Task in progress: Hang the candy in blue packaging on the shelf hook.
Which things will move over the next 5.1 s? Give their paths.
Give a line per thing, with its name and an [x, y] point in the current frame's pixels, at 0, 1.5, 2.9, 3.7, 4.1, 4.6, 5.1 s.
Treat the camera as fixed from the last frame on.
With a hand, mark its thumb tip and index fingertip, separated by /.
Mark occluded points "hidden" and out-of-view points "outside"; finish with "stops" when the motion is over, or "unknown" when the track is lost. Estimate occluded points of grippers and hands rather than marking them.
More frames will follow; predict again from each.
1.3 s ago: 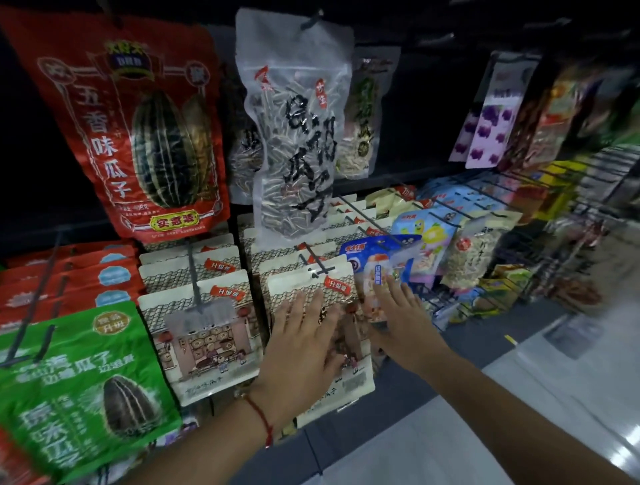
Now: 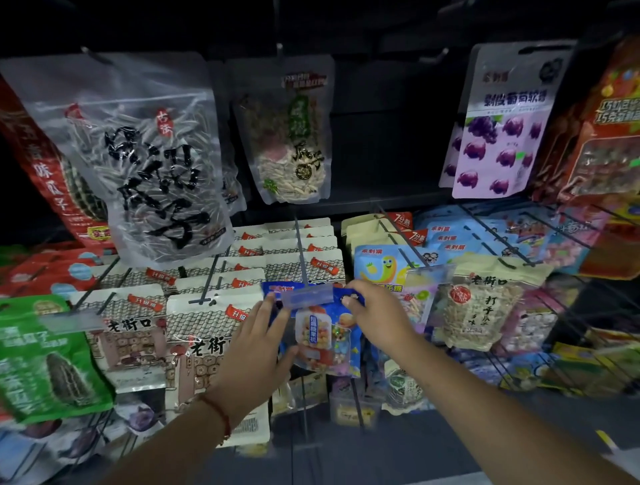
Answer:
dark blue candy bag: [315, 330] [445, 416] [493, 354] [507, 320] [503, 313] [489, 299] [488, 296]
pale green bag of white sunflower seeds: [483, 302] [483, 302] [483, 298] outside outside outside [614, 380]
left hand: [298, 347]/[286, 305] [449, 369]/[427, 375] [491, 313]/[478, 325] [514, 282]/[502, 293] [509, 267]/[500, 276] [496, 258]/[487, 269] [498, 274]/[488, 243]
right hand: [346, 296]/[341, 293] [505, 387]/[496, 384] [527, 275]/[522, 271] outside outside outside outside

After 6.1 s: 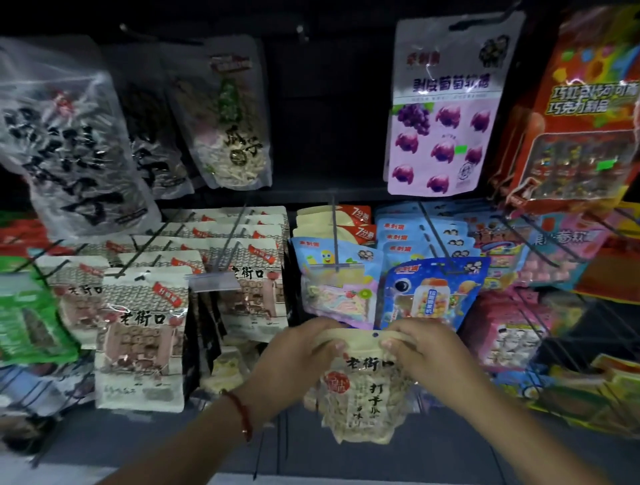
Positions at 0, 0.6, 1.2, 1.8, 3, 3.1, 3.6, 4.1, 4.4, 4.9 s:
pale green bag of white sunflower seeds: [364, 386] [239, 384] [215, 365] [217, 360] [242, 320] [244, 320] [236, 316] stops
left hand: [346, 339]/[344, 336] [211, 351]/[203, 357] [191, 326]/[176, 341] [187, 320]/[184, 333] [208, 277]/[218, 276] [211, 280]/[219, 274] [186, 334]/[184, 289] [242, 370]/[257, 330] [304, 344]/[308, 300] [314, 277]/[314, 230]
right hand: [381, 339]/[381, 345] [232, 341]/[241, 348] [237, 313]/[210, 279] [210, 285]/[201, 267] [209, 264]/[210, 271] [208, 265]/[211, 272] [225, 297]/[243, 259] [290, 331]/[314, 290] [346, 307]/[370, 268] [361, 267]/[363, 258]

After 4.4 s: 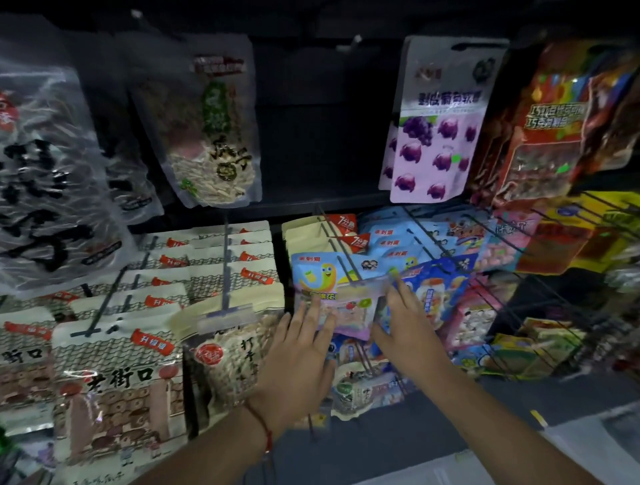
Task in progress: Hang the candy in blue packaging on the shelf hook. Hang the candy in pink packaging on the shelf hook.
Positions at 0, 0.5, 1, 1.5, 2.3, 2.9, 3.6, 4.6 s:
pink and light blue candy bag: [335, 290] [348, 292] [364, 318] [399, 374] [533, 374] [531, 304] [501, 276] [485, 277]
left hand: [333, 367]/[326, 319] [322, 292]/[318, 244] [323, 306]/[326, 299] [369, 349]/[369, 342] [533, 316]/[539, 302] [529, 256]/[516, 244] [479, 271]/[499, 230] [353, 455]/[333, 404]
right hand: [370, 319]/[385, 277] [374, 276]/[372, 267] [391, 278]/[391, 281] [427, 332]/[427, 336] [589, 321]/[572, 323] [555, 249]/[545, 259] [535, 236]/[522, 246] [414, 439]/[418, 386]

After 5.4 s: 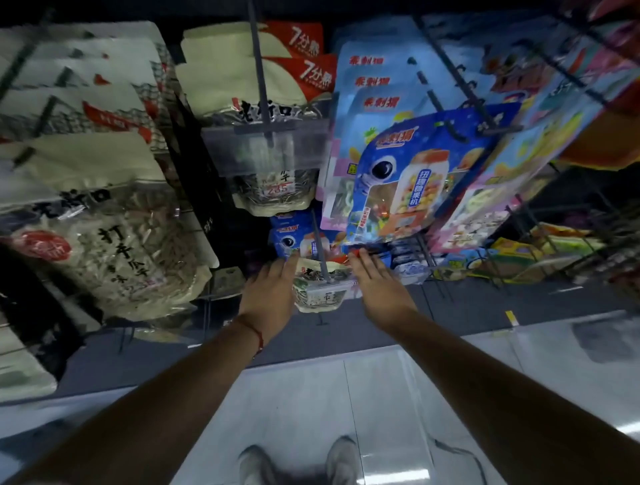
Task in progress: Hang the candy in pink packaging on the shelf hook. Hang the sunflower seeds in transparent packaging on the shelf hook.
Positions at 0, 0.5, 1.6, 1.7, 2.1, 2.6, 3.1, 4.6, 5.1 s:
transparent bag of dark sunflower seeds: [322, 286] [316, 309] [240, 381] [218, 383] [196, 365] [301, 357] [375, 338] [123, 461] outside
left hand: [291, 292]/[295, 250] [298, 295]/[299, 292] [76, 380]/[112, 369] [28, 394]/[66, 381] outside/[23, 402] [242, 340]/[261, 321] [377, 289]/[381, 290] outside outside
right hand: [371, 291]/[354, 249] [353, 290]/[350, 285] [218, 337]/[232, 329] [184, 343]/[200, 335] [131, 362]/[145, 354] [333, 322]/[333, 319] [450, 313]/[446, 292] [45, 469]/[70, 447] outside

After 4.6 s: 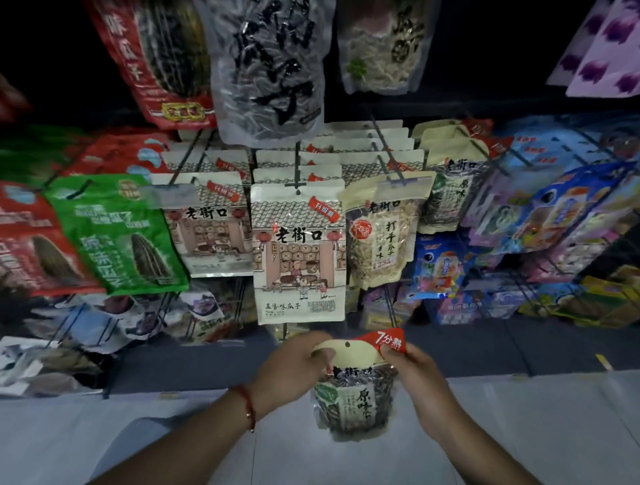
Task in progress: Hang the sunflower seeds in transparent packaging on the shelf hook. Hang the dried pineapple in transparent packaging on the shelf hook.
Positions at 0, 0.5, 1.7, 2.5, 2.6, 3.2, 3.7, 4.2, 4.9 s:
transparent bag of dark sunflower seeds: [355, 387] [285, 364] [215, 253] [217, 251] [208, 247] stops
left hand: [331, 344]/[337, 347] [251, 323]/[250, 330] [167, 194]/[175, 203] [158, 225]/[150, 189] [148, 246]/[141, 208] [164, 319]/[169, 272] [274, 384]/[271, 337] [293, 333]/[286, 304] [296, 320]/[285, 309]
right hand: [380, 345]/[377, 343] [288, 323]/[290, 326] [169, 182]/[169, 181] [176, 205]/[178, 172] [171, 217]/[179, 171] [173, 309]/[180, 258] [319, 383]/[330, 339] [321, 335]/[328, 308] [315, 308]/[328, 294]

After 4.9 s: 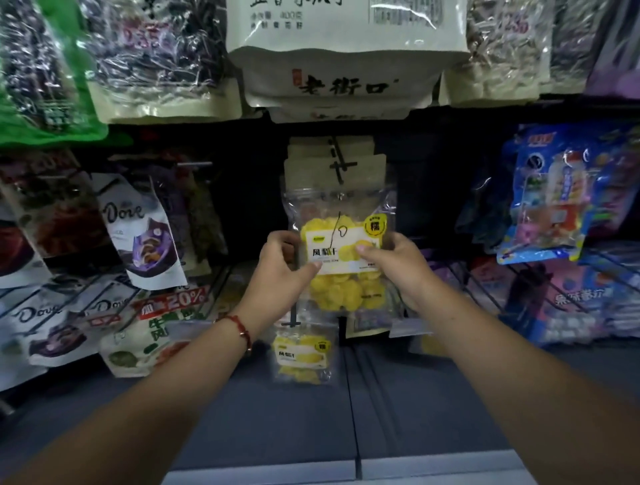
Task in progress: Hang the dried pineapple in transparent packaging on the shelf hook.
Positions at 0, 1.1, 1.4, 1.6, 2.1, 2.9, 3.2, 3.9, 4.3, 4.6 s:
transparent dried pineapple bag marked 10: [342, 255] [260, 382] [215, 403] [202, 398] [187, 398] [57, 357] [92, 393] [230, 435] [185, 431] [190, 394]
left hand: [320, 258]/[299, 239] [230, 353]/[223, 349] [175, 372]/[173, 376] [160, 377]/[150, 359] [133, 327]/[131, 332] [48, 287]/[57, 299] [96, 319]/[86, 338] [228, 389]/[226, 401] [195, 384]/[198, 392] [185, 360]/[188, 368]
right hand: [353, 242]/[372, 235] [284, 365]/[283, 353] [218, 357]/[232, 339] [204, 355]/[225, 331] [176, 360]/[214, 329] [103, 314]/[110, 321] [138, 356]/[137, 364] [262, 418]/[263, 414] [215, 380]/[224, 340] [203, 348]/[184, 314]

